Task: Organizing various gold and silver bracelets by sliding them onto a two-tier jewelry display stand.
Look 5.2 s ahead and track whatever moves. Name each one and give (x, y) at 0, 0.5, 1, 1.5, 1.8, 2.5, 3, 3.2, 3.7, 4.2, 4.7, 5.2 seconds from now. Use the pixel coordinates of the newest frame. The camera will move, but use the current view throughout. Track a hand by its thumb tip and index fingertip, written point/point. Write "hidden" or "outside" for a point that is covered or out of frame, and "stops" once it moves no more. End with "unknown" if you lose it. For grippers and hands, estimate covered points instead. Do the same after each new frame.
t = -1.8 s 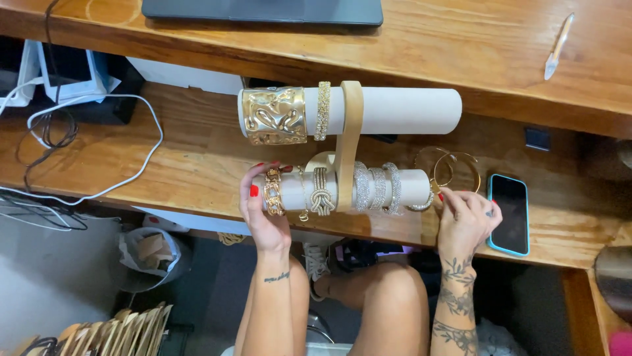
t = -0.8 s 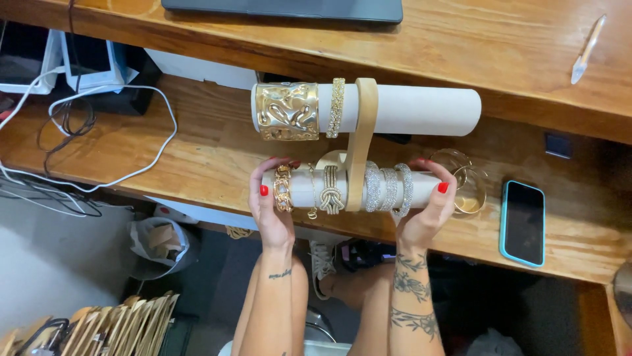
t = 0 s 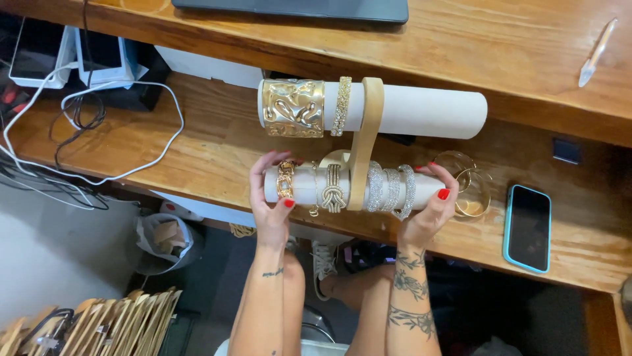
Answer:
gold chain-link bracelet: (285, 182) (263, 183) (216, 175) (248, 132) stops
thin gold bow bangle: (315, 190) (315, 190) (315, 190) (315, 190) (315, 190) (271, 199) (236, 180) (232, 172) (238, 169) stops
gold knot bracelet: (334, 189) (334, 189) (334, 189) (334, 189) (334, 189) (334, 189) (334, 189) (334, 189) (334, 189) (304, 191) (249, 181) (272, 168)
left hand: (294, 195)/(276, 150) (271, 186)/(260, 159) (217, 165)/(202, 154) (259, 140)/(243, 118) (271, 159)/(266, 133) (286, 206)/(284, 171) (247, 190)/(218, 164) (247, 187)/(216, 161) (344, 225)/(333, 180) (307, 197)/(309, 171) (261, 192)/(245, 162) (277, 189)/(263, 165)

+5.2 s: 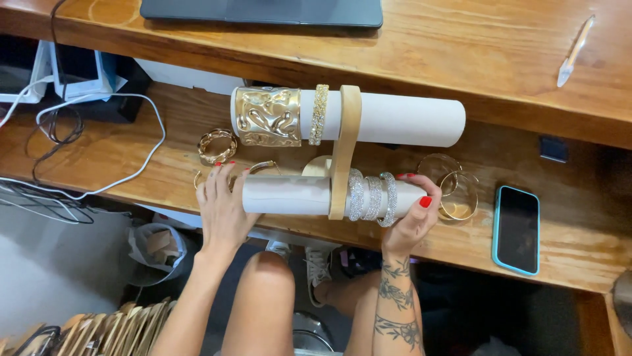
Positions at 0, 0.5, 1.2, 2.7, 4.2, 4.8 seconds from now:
wide hammered gold cuff: (268, 117) (279, 119) (227, 134) (246, 137) stops
gold rhinestone bracelet: (319, 115) (319, 115) (319, 115) hidden (229, 159) (227, 155)
left hand: (262, 197)/(245, 174) (299, 164)/(296, 96) (250, 149)/(204, 106) (299, 123)/(343, 100) (246, 165)/(220, 144) (240, 164)/(221, 143)

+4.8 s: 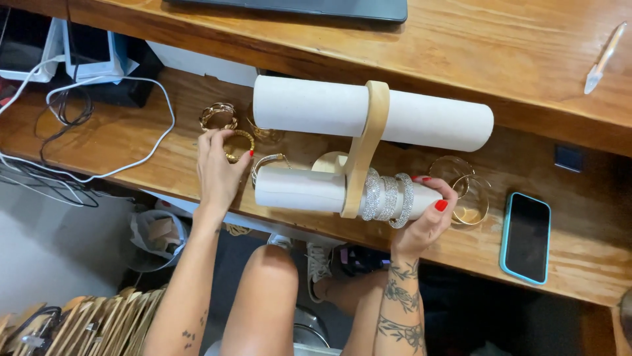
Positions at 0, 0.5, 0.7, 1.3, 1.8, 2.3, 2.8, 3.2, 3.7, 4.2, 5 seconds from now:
smooth flat gold bangle: (470, 201) (470, 201) (470, 201) (470, 201) (473, 196) (532, 188) (406, 123) (405, 128) stops
textured gold bangle: (451, 175) (451, 175) (451, 175) (451, 175) (451, 175) (451, 175) (451, 175) (451, 175) (451, 179) (504, 172) (447, 131)
left hand: (249, 156)/(231, 133) (257, 174)/(276, 156) (262, 174)/(274, 161) (274, 199)/(271, 156) (270, 204)/(269, 155) (270, 203)/(270, 156) (268, 201)/(269, 153) (268, 199)/(269, 151) stops
right hand: (444, 203)/(428, 183) (439, 202)/(428, 178) (461, 207)/(430, 179) (426, 215)/(430, 204) (445, 203)/(458, 197) (515, 211)/(530, 212) (417, 147)/(416, 141) (464, 169)/(465, 165) (434, 190)/(434, 185) (508, 194)/(511, 193) (452, 150)/(455, 146)

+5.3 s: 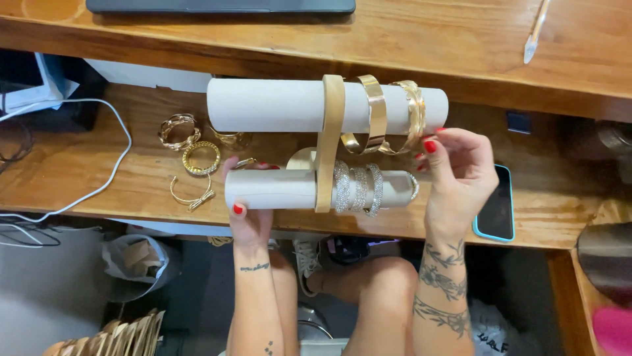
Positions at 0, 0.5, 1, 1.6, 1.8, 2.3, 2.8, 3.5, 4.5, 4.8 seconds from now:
thin gold bow bangle: (192, 192) (192, 192) (192, 192) (192, 192) (192, 192) (192, 192) (192, 192) (181, 176) (257, 200) (284, 190)
silver beaded rhinestone bracelet: (412, 187) (412, 193) (421, 191) (401, 193) (399, 193) (391, 195) (396, 190) stops
left hand: (238, 208)/(233, 158) (235, 207)/(230, 158) (232, 207)/(229, 158) (231, 207)/(230, 157) (231, 203)/(230, 157) (234, 202)/(232, 154) (183, 188)/(193, 165) (180, 191)/(187, 187) (255, 222)/(219, 176) (290, 214)/(229, 177)
right hand: (427, 136)/(442, 131) (392, 205)/(405, 201) (438, 199)/(432, 204) (398, 208)/(414, 177) (389, 207)/(425, 184) (388, 223)/(408, 182) (424, 204)/(401, 169) (420, 208)/(403, 175) (425, 203)/(403, 170) (425, 201)/(403, 169)

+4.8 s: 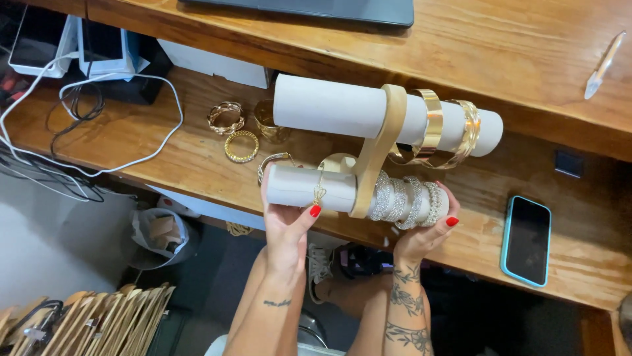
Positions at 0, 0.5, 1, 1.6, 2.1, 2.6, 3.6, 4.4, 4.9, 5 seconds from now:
thin gold bow bangle: (320, 184) (346, 194) (340, 195) stops
gold knot bracelet: (272, 166) (272, 166) (271, 167) (253, 193) (276, 180) (297, 178) (310, 186) stops
gold rhinestone bracelet: (241, 146) (241, 146) (241, 146) (241, 146) (241, 146) (241, 146) (241, 146) (241, 159) (263, 175) (265, 176)
left hand: (321, 207)/(269, 164) (348, 222)/(296, 179) (279, 196)/(271, 178) (242, 186)/(252, 195) (268, 168)/(279, 157) (303, 166)/(296, 167) (224, 172)/(232, 154) (232, 170)/(235, 166) (266, 191)/(257, 169) (266, 190)/(251, 154)

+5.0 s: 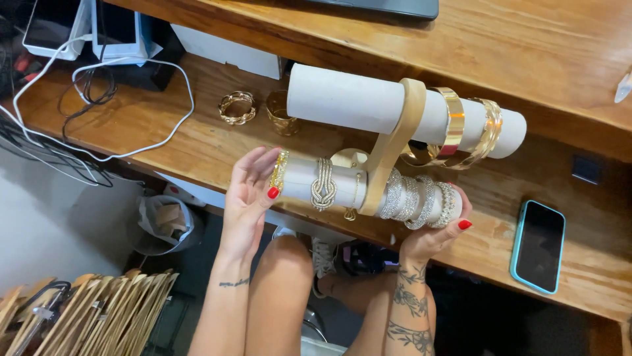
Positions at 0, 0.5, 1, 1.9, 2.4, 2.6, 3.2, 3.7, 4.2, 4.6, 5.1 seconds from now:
two-tier jewelry display stand: (390, 148) (389, 148) (385, 147) (387, 149) (383, 146) (378, 145) (373, 144) (382, 143) (377, 144) stops
gold chain-link bracelet: (237, 108) (237, 108) (239, 105) (276, 82) (279, 81) (271, 80) (301, 92) (316, 96) (358, 105) (354, 100) (354, 100)
wide hammered gold cuff: (282, 113) (282, 113) (282, 113) (282, 113) (282, 113) (282, 113) (282, 113) (282, 113) (282, 113) (282, 113) (265, 77)
gold rhinestone bracelet: (279, 171) (312, 180) stops
left hand: (278, 185)/(263, 147) (268, 189)/(277, 144) (255, 127)/(244, 107) (294, 83)/(282, 72) (312, 93)/(280, 68) (300, 93)/(273, 65) (332, 124)/(299, 59) (318, 117)/(333, 58) (340, 121)/(376, 72) (267, 108)/(271, 86) (238, 81)/(244, 88)

